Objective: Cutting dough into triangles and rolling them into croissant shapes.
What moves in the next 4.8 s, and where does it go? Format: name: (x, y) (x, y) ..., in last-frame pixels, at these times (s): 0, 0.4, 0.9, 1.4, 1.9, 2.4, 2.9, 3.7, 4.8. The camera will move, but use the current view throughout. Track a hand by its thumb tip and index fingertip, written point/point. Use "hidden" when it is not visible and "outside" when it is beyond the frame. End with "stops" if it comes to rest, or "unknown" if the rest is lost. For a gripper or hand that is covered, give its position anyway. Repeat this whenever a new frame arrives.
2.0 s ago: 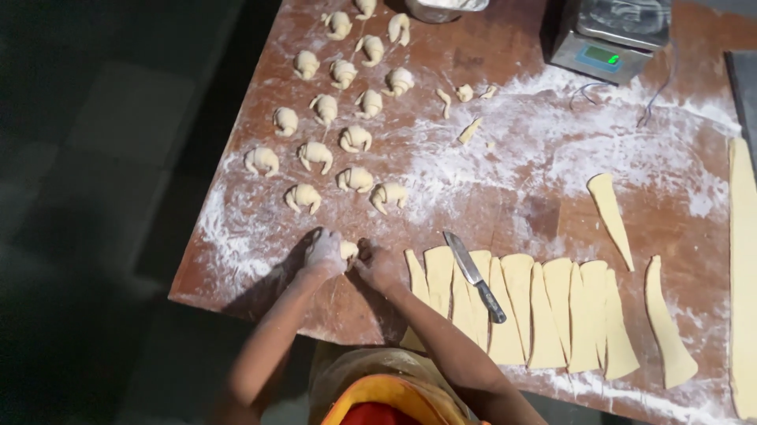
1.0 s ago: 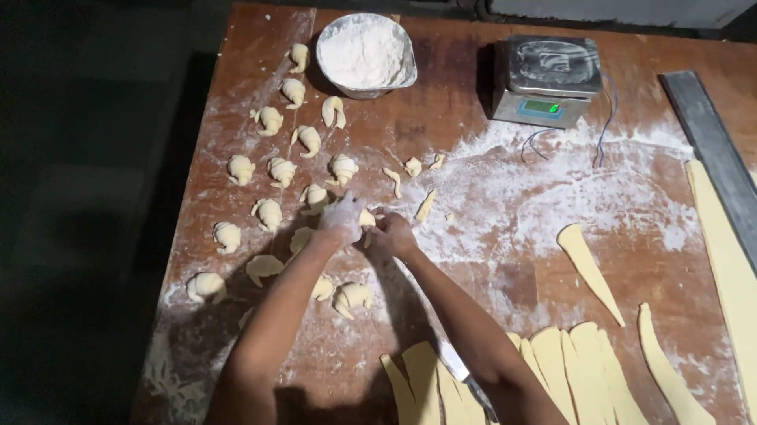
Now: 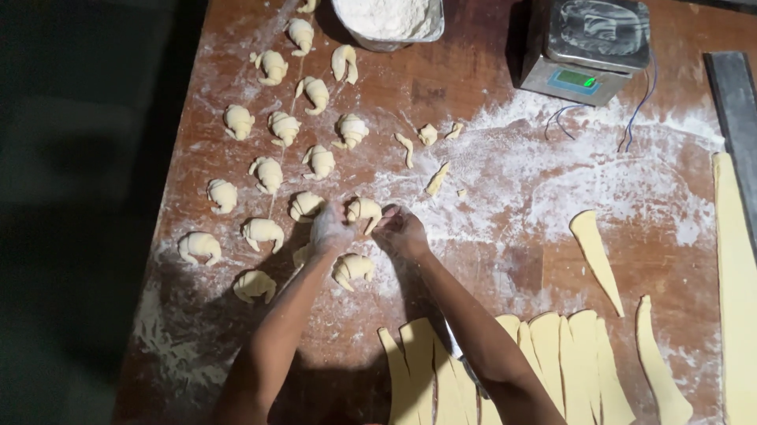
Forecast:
rolled dough croissant: (364, 211) (364, 215) (360, 223) (351, 246) stops
croissant dough piece: (399, 375) (399, 375) (399, 375) (399, 375) (398, 373) (373, 398) (328, 367) (322, 372) (284, 382)
black-handled knife: (459, 354) (459, 354) (459, 354) (459, 354) (459, 354) (459, 354) (459, 354) outside (465, 382)
small dough scrap: (436, 182) (436, 182) (436, 182) (436, 182) (436, 182) (436, 182) (436, 182) hidden (421, 189)
left hand: (360, 221)/(337, 201) (354, 233)/(346, 218) (345, 239)/(355, 234) (357, 261)/(352, 248) (396, 347)/(387, 328) (351, 412)/(360, 389) (294, 341)/(288, 336) (347, 424)/(338, 417) (417, 220)/(417, 196)
right hand: (379, 230)/(384, 217) (376, 230)/(381, 213) (367, 236)/(378, 241) (398, 286)/(398, 276) (444, 404)/(448, 386) outside/(375, 413) (400, 389)/(411, 370) outside (472, 403)/(477, 369)

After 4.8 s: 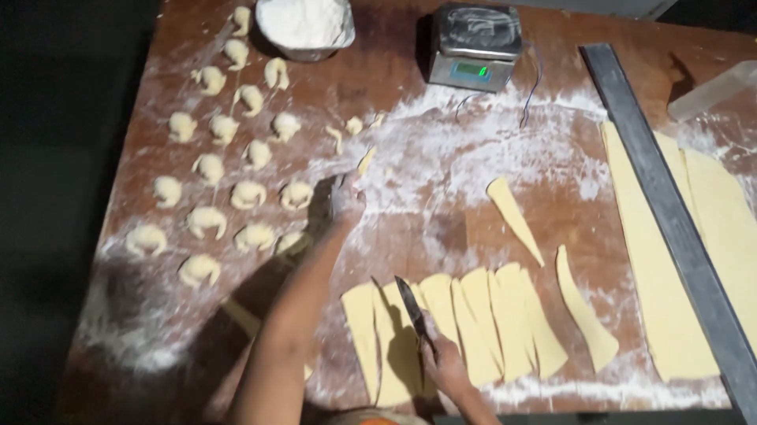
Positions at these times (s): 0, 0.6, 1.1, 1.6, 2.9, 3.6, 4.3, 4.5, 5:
croissant dough piece: (246, 321) (246, 321) (246, 321) (248, 374) (257, 380) (248, 364) (253, 353) (256, 371) (259, 362)
black-handled knife: (418, 321) (379, 209) (376, 249) (379, 290) stops
small dough scrap: (363, 166) (350, 211) (274, 390) hidden (291, 371) (291, 371) hidden hidden hidden
left hand: (362, 191)/(359, 170) (353, 212)/(349, 206) (281, 374)/(274, 375) (283, 392)/(277, 391) outside/(268, 422) (306, 407)/(268, 390) (287, 407)/(267, 387) (288, 406)/(280, 391) (302, 407)/(274, 389)
right hand: (426, 341)/(427, 309) (388, 230)/(374, 206) (381, 250)/(388, 228) (303, 412)/(286, 388) (316, 392)/(299, 375) (310, 413)/(292, 373) (321, 393)/(325, 373) (307, 391)/(285, 384) (322, 381)/(294, 366)

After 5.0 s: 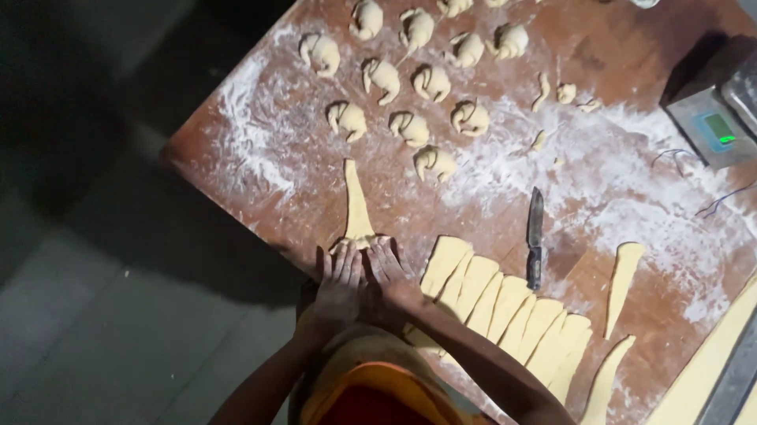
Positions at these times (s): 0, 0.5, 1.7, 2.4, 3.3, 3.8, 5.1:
croissant dough piece: (358, 224) (357, 236) (364, 240) (357, 249) (354, 236) (349, 227) (357, 242)
left hand: (364, 283)/(355, 253) (364, 282)/(345, 248) (362, 258)/(364, 243) (362, 281)/(342, 253) (364, 272)/(337, 240) (361, 265)/(332, 232) (350, 253)/(354, 238)
right hand: (379, 277)/(372, 249) (366, 280)/(373, 244) (352, 192)/(348, 184) (361, 287)/(375, 249) (361, 270)/(371, 230) (357, 264)/(368, 224) (351, 198)/(345, 196)

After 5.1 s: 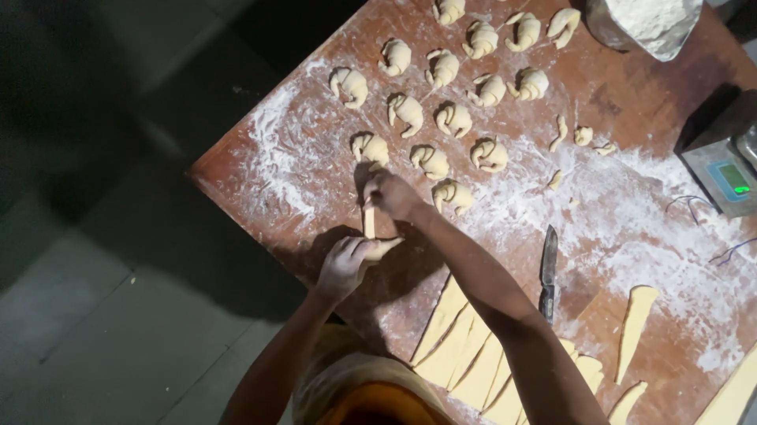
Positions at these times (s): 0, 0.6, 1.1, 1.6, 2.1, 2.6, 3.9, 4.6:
croissant dough piece: (374, 244) (367, 243) (366, 230) (364, 209) (357, 205) (354, 195) (318, 119) (330, 116)
left hand: (368, 256)/(373, 241) (361, 280)/(347, 248) (370, 268)/(351, 231) (364, 233)/(346, 197) (349, 213)/(333, 206) (356, 207)/(347, 175) (308, 134)/(299, 107) (314, 154)/(306, 130)
right hand: (370, 199)/(365, 197) (386, 274)/(396, 239) (364, 270)/(384, 231) (363, 238)/(386, 199) (369, 215)/(376, 208) (361, 211)/(373, 202) (319, 137)/(319, 137) (367, 222)/(369, 215)

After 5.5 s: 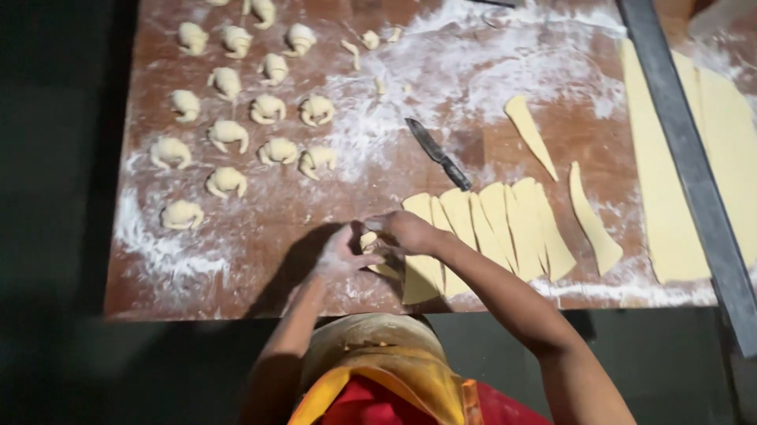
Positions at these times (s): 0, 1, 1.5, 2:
long dough triangle: (378, 253) (345, 247) (329, 242) (322, 247)
left hand: (380, 259)/(374, 229) (266, 220)/(273, 221) (310, 243)/(309, 239) (366, 289)/(353, 281)
right hand: (378, 247)/(370, 234) (405, 258)/(407, 256) (450, 210)/(454, 206) (435, 178)/(434, 172)

